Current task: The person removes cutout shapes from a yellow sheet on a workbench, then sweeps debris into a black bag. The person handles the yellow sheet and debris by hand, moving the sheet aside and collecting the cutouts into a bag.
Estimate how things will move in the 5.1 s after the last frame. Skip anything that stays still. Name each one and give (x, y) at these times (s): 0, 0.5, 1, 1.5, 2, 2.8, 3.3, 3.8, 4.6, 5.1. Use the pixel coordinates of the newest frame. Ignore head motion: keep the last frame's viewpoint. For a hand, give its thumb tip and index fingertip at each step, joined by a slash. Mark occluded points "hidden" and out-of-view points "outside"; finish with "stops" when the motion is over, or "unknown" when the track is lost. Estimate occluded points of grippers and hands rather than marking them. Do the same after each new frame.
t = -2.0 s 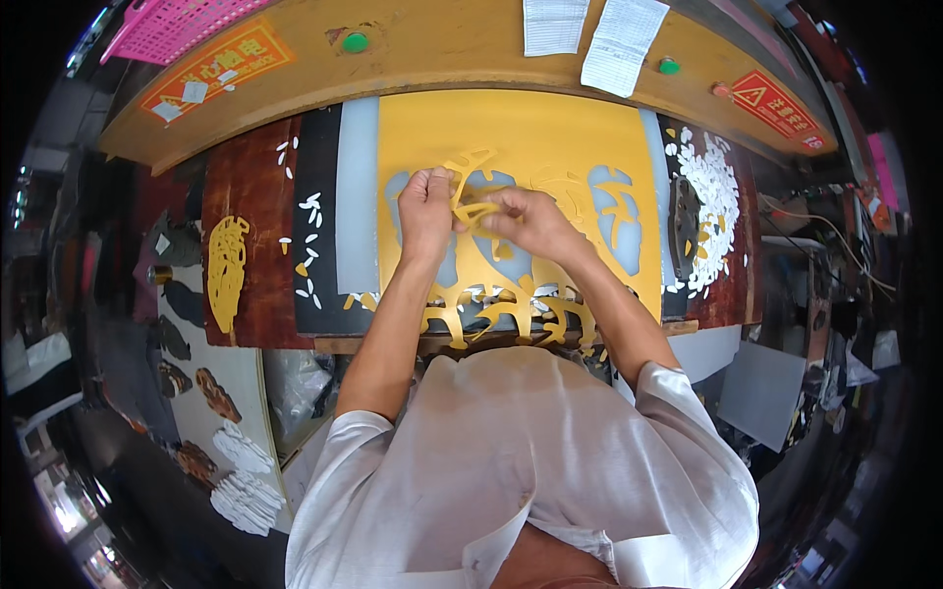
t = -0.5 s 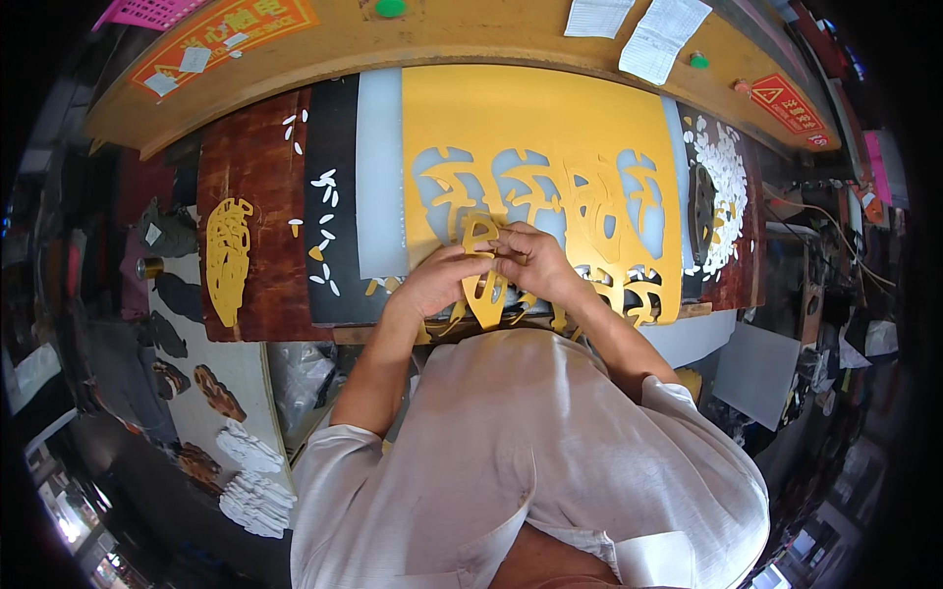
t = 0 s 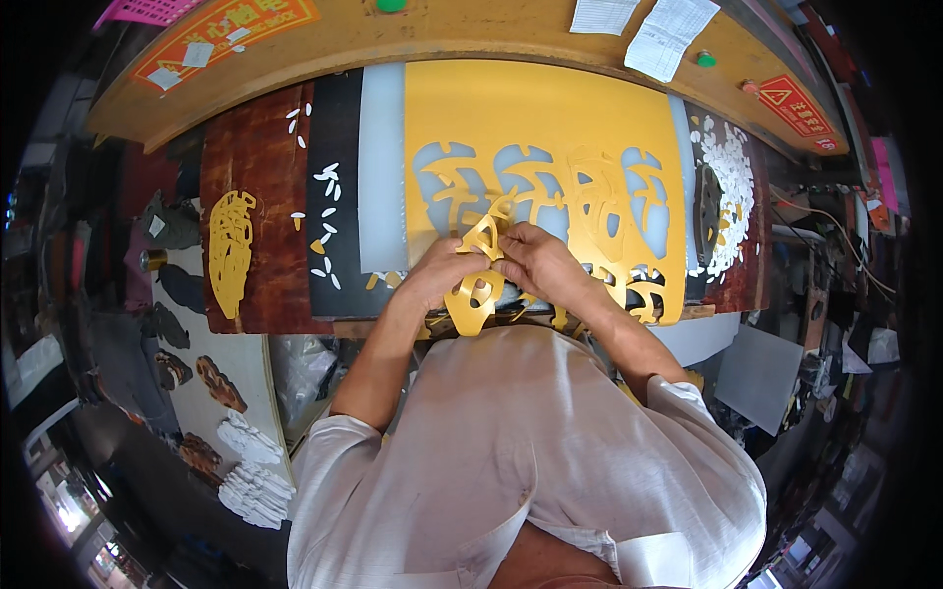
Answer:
yellow cutout piece: (477, 272) (480, 281) (301, 194) (243, 241) (229, 246) stops
yellow cutout piece: (598, 203) (598, 203) (598, 203) (598, 203) (598, 203) (577, 202) (588, 208) (516, 73) (570, 204) (713, 253)
left hand: (488, 260)/(488, 255) (492, 267)/(496, 274) (298, 205)/(305, 205) (262, 256)/(214, 234) (304, 231)/(282, 206) (583, 244)/(586, 216) (605, 267)/(586, 231) (485, 62)/(480, 76) (534, 150)/(539, 150) (522, 135)/(524, 115)
right hand: (503, 266)/(498, 244) (514, 272)/(510, 264) (576, 218)/(570, 209) (575, 215)/(574, 215) (644, 234)/(638, 235) (626, 217)/(623, 209) (626, 219)/(625, 212) (614, 220)/(623, 214) (561, 151)/(553, 159) (724, 200)/(726, 207)

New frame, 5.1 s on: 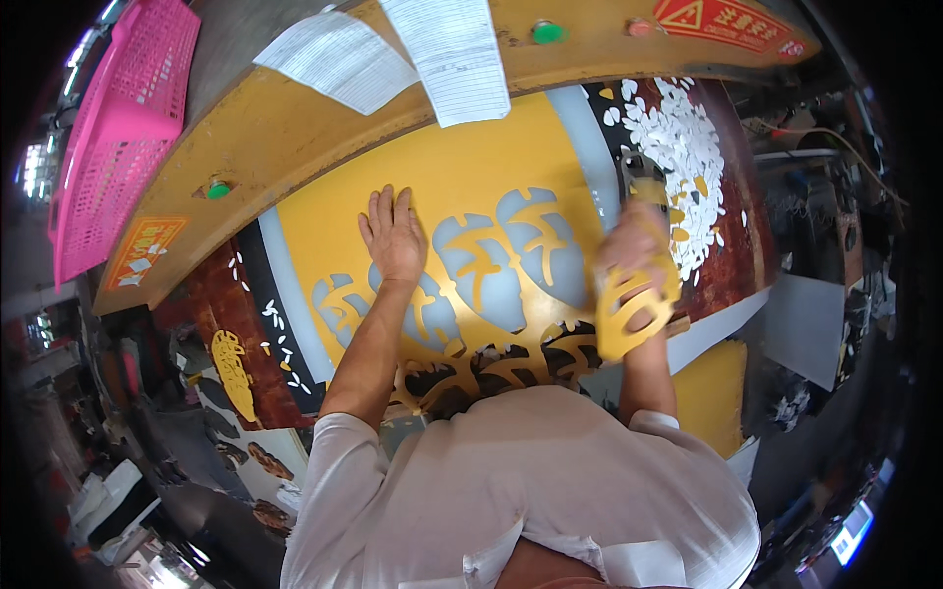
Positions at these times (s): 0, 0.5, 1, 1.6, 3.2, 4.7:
yellow cutout piece: (637, 287) (434, 279) (409, 322) (392, 336) (341, 357) (248, 390)
left hand: (409, 214)/(404, 192) (410, 271)/(421, 268) (393, 306)/(404, 307) (370, 329)/(366, 342) (333, 390)/(343, 370) (254, 413)/(236, 399)
right hand: (640, 210)/(643, 221) (441, 286)/(445, 286) (400, 318)/(400, 306) (415, 313)/(415, 295) (335, 305)/(333, 302) (246, 384)/(241, 377)

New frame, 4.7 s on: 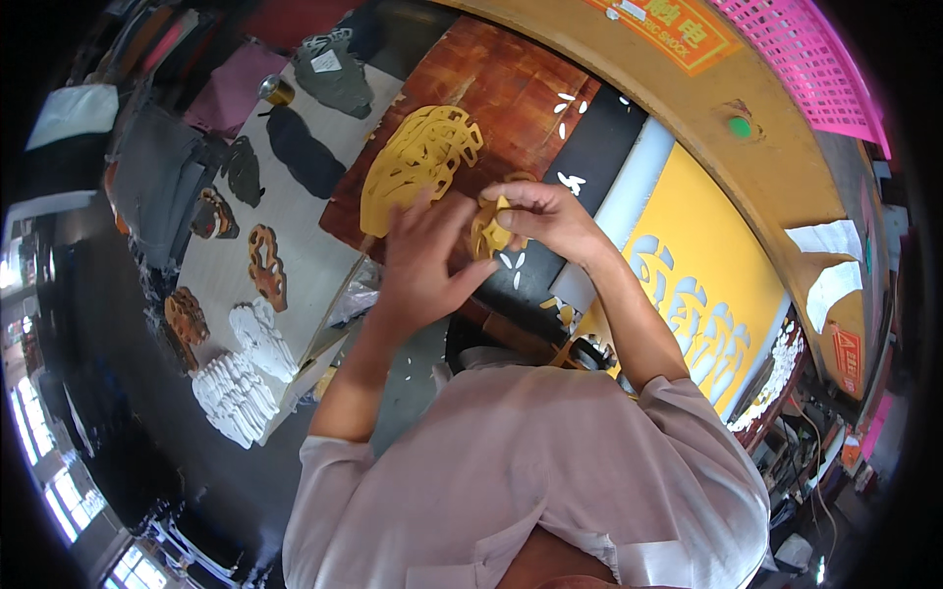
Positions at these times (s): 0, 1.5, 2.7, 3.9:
large yellow sheet: (695, 287) (689, 297) (650, 309) (673, 300)
yellow cutout piece: (495, 225) (430, 155) (457, 139) (457, 139)
dark metal cutting die: (752, 386) (752, 386) (752, 386) (763, 370)
left hand: (478, 258)/(478, 219) (413, 162)/(412, 141) (548, 311)/(533, 322) (574, 279)/(560, 277)
right hand: (500, 216)/(484, 196) (594, 312)/(589, 304) (706, 422)/(697, 420) (778, 382)/(773, 358)

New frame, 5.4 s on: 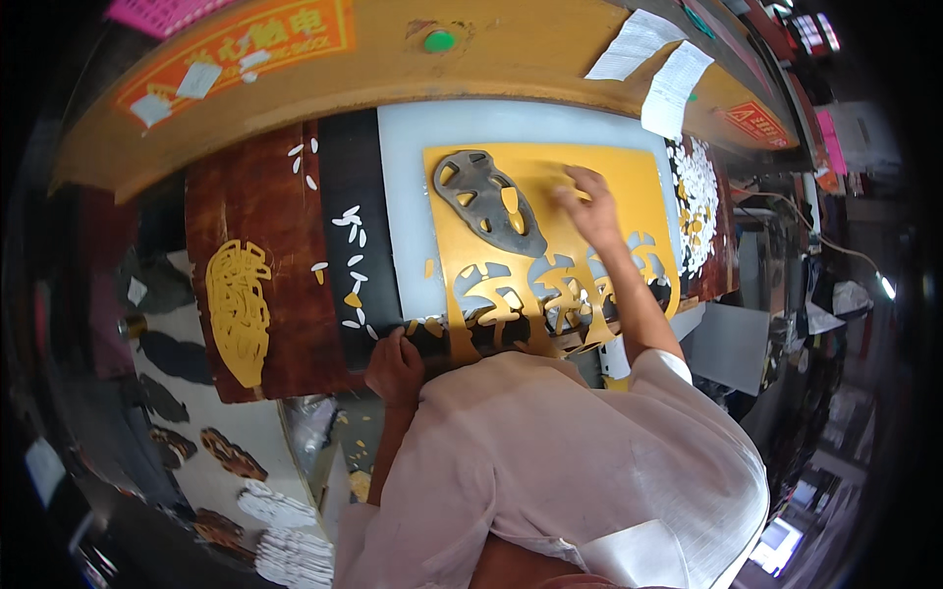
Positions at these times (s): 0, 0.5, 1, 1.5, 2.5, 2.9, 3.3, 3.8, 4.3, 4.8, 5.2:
dark metal cutting die: (489, 202) (489, 202) (466, 238) (493, 251) (462, 171) (470, 177) (482, 190) (482, 190) (482, 190) (465, 173) (472, 174)
sliding wooden table with white cutting board: (508, 228) (528, 224) (527, 229) (516, 229) (516, 229) (512, 224) (514, 230) (515, 224) (511, 215) stops
left hand: (402, 337)/(402, 329) (391, 305)/(388, 298) (388, 306)/(385, 300) (449, 278)/(446, 284) (423, 302)/(411, 291) (425, 319)/(419, 309) (422, 317)/(418, 309) (421, 317)/(417, 309) (419, 324)/(416, 318) (422, 322)/(418, 319) (424, 317)/(421, 314)
right hand: (557, 194)/(561, 176) (584, 280)/(584, 270) (491, 303)/(496, 252) (511, 299)/(516, 249) (460, 214)/(475, 168) (467, 216)/(487, 172) (503, 181)/(513, 161) (475, 122)/(468, 139) (562, 183)/(561, 178) (464, 212)/(471, 165) (464, 215)/(473, 168)

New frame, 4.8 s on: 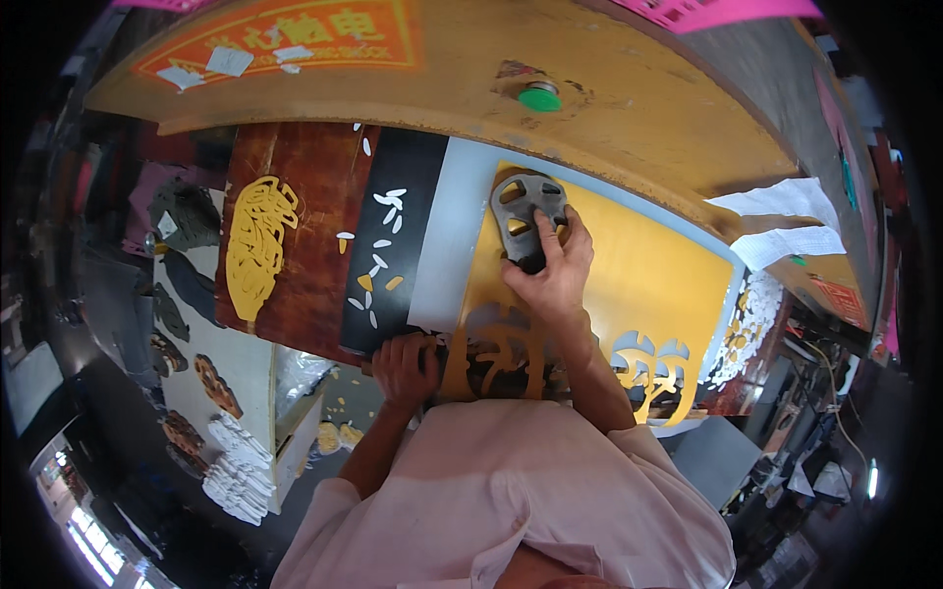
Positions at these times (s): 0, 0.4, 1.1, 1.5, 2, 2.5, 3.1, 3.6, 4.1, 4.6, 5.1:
dark metal cutting die: (529, 221) (535, 224) hidden hidden hidden hidden hidden hidden (504, 249) (520, 333) (545, 365)
sliding wooden table with white cutting board: (560, 277) (563, 277) (577, 276) (563, 241) (556, 264) (555, 265) (532, 222) (548, 209) (518, 307) stops
left hand: (428, 345)/(426, 342) (432, 342)/(430, 338) (423, 267)/(416, 265) (456, 247)/(445, 246) (442, 293)/(432, 299) (445, 260)/(431, 256) (444, 215)/(435, 213) (444, 212)/(437, 212) (430, 274)/(438, 286) (456, 341)/(454, 343) (454, 315)/(459, 308)
right hand: (512, 258)/(539, 214) (511, 261)/(540, 216) (617, 364)/(632, 353) (703, 325)/(708, 328) (690, 368)/(685, 364) (703, 361)/(697, 356) (688, 299)/(688, 296) (674, 288)/(676, 288) (544, 320)/(575, 286) (520, 346)/(528, 303) (545, 377)/(556, 337)

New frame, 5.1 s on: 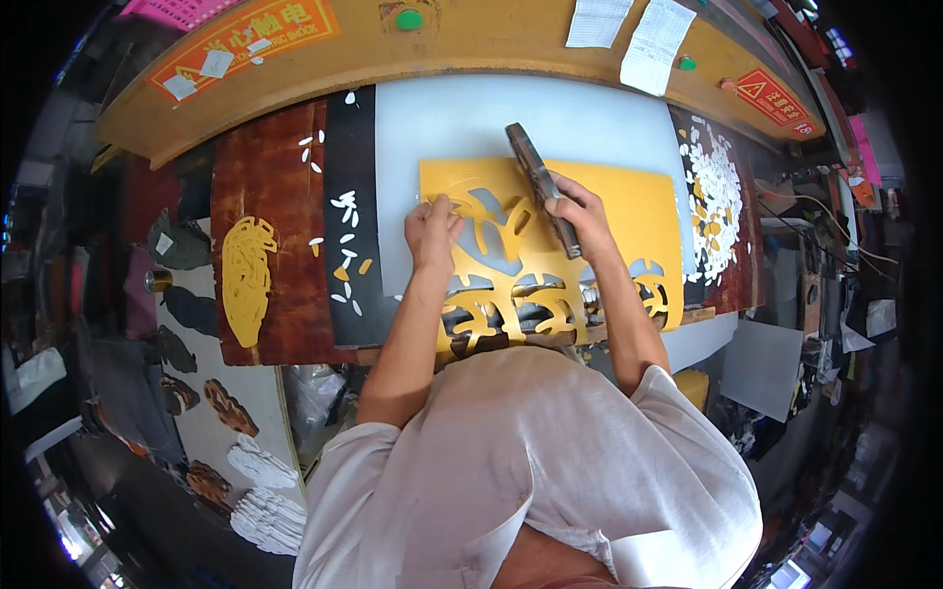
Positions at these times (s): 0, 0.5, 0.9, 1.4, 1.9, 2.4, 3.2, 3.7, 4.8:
large yellow sheet: (553, 250) (549, 245) (555, 244) (552, 240) (550, 245) (541, 256) (533, 217) (532, 225) (532, 225)
dark metal cutting die: (544, 190) (558, 194) (580, 198) (580, 198) (580, 198) (580, 198) (566, 154) (547, 142) hidden
sliding wooden table with white cutting board: (508, 209) (508, 209) (508, 209) (508, 209) (508, 209) (508, 209) (508, 209) (507, 204) (510, 235)
left hand: (445, 192)/(450, 201) (451, 199)/(451, 206) (453, 184)/(450, 219) (398, 195)/(394, 192) (439, 250)/(409, 238) (422, 221)/(412, 232) (473, 277)/(461, 250) (423, 301)/(410, 280) (405, 280)/(396, 279)
right hand: (550, 205)/(544, 180) (537, 230)/(547, 186) (460, 203)/(458, 192) (518, 197)/(522, 171) (611, 221)/(626, 201) (664, 215)/(659, 219) (560, 185)/(573, 147) (542, 181)/(556, 138) (696, 223)/(700, 207)

